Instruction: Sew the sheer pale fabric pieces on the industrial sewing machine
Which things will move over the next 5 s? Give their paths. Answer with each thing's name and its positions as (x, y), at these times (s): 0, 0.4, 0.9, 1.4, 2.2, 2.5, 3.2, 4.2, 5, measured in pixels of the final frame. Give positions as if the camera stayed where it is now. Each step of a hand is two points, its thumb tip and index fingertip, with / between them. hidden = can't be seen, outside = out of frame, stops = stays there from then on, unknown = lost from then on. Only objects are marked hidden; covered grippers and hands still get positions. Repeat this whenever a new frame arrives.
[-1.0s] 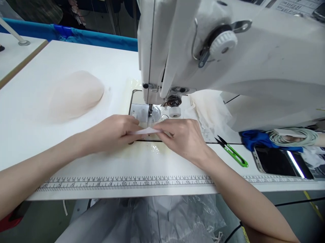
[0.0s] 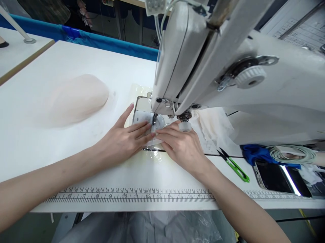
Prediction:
sheer pale fabric piece: (153, 137) (153, 133) (153, 135) (152, 131) (152, 128) (152, 129) (150, 133) (153, 136) (153, 136)
left hand: (147, 139)/(156, 133) (146, 135)/(155, 130) (142, 140)/(152, 134) (144, 134)/(154, 129) (143, 129)/(153, 124) (145, 130)/(154, 124) (140, 132)/(153, 129) (148, 141)/(158, 130) (151, 153)/(156, 132)
right hand: (164, 136)/(157, 138) (161, 132)/(157, 132) (162, 134)/(159, 136) (164, 131)/(158, 131) (164, 130)/(155, 127) (164, 129)/(155, 127) (165, 138)/(154, 136) (169, 134)/(159, 129) (166, 138)/(158, 131)

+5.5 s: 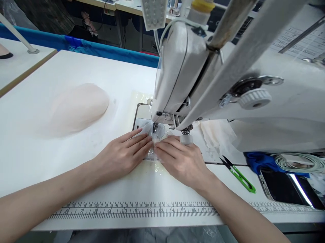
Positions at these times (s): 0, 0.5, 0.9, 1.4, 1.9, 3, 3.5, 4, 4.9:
sheer pale fabric piece: (153, 146) (153, 145) (153, 143) (152, 141) (152, 138) (152, 135) (149, 137) (140, 153) (141, 150)
left hand: (146, 153)/(155, 144) (145, 152)/(154, 144) (146, 151)/(156, 143) (148, 152)/(156, 141) (151, 152)/(154, 136) (150, 141)/(151, 124) (138, 144)/(149, 135) (144, 137)/(143, 140) (144, 149)/(148, 149)
right hand: (163, 149)/(158, 151) (163, 148)/(158, 152) (161, 145)/(157, 143) (159, 148)/(154, 143) (157, 145)/(154, 140) (160, 141)/(159, 134) (163, 140)/(160, 134) (148, 160)/(149, 160) (153, 151)/(154, 144)

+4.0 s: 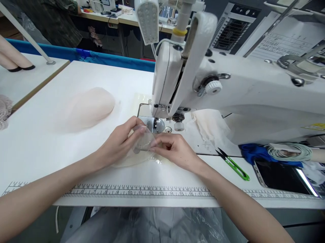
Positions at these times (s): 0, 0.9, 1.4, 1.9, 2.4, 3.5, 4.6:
sheer pale fabric piece: (143, 142) (143, 140) (143, 142) (144, 143) (142, 143) (142, 151) (150, 140)
left hand: (146, 128)/(145, 131) (146, 139)/(149, 139) (151, 139)/(144, 143) (149, 139)/(154, 138) (148, 137)/(153, 136) (148, 144)/(154, 147) (150, 141)/(157, 135)
right hand: (150, 148)/(151, 149) (154, 140)/(155, 136) (152, 140)/(156, 143) (154, 141)/(156, 142) (155, 140)/(154, 136) (158, 149)/(154, 151) (165, 138)/(154, 133)

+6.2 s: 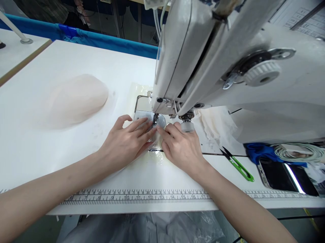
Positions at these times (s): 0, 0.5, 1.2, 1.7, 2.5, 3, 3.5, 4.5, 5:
sheer pale fabric piece: (152, 138) (152, 137) (152, 133) (150, 140) (151, 132) (150, 131) (151, 130) (150, 128) (151, 139)
left hand: (153, 138)/(159, 129) (152, 138)/(158, 130) (149, 130)/(152, 132) (150, 143)/(150, 138) (147, 137)/(158, 131) (142, 139)/(158, 135) (141, 137)/(157, 132) (147, 133)/(156, 126) (149, 137)/(142, 132)
right hand: (166, 135)/(159, 128) (166, 133)/(158, 130) (163, 129)/(160, 131) (162, 135)/(159, 139) (162, 131)/(160, 134) (160, 135)/(157, 129) (160, 134)/(159, 128) (160, 132)/(159, 122) (170, 134)/(159, 134)

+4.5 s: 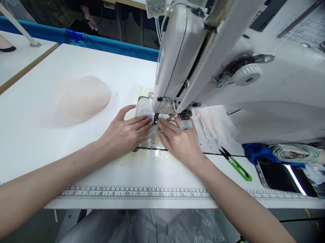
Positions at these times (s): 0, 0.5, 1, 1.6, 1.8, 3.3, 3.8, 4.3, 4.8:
sheer pale fabric piece: (151, 127) (152, 138) (149, 131) (153, 132) (153, 131) (153, 133) (153, 130) (152, 127) (152, 126)
left hand: (147, 131)/(156, 125) (149, 135)/(143, 130) (143, 127)/(154, 126) (141, 133)/(156, 128) (140, 133)/(156, 129) (141, 136)/(155, 131) (144, 132)/(155, 127) (146, 130)/(156, 124) (146, 127)/(156, 118)
right hand: (160, 131)/(159, 122) (170, 132)/(159, 133) (166, 137)/(153, 134) (161, 131)/(160, 128) (161, 131)/(160, 130) (162, 135)/(158, 135) (162, 131)/(159, 129) (159, 135)/(157, 130) (160, 133)/(158, 126)

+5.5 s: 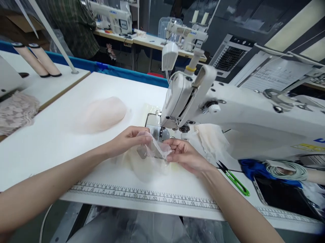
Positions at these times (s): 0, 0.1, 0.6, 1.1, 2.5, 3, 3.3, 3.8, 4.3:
sheer pale fabric piece: (151, 152) (148, 152) (141, 171) (113, 154) hidden (120, 118) stops
left hand: (154, 139)/(148, 149) (153, 135)/(142, 147) (129, 211)/(118, 217) (113, 142)/(116, 141) unknown
right hand: (166, 161)/(162, 147) (163, 163)/(159, 151) (150, 150)/(141, 150) (129, 147)/(124, 144) (163, 167)/(150, 156) (221, 158)/(224, 157) (239, 152)/(232, 145) (220, 152)/(215, 148) (230, 147)/(221, 145)

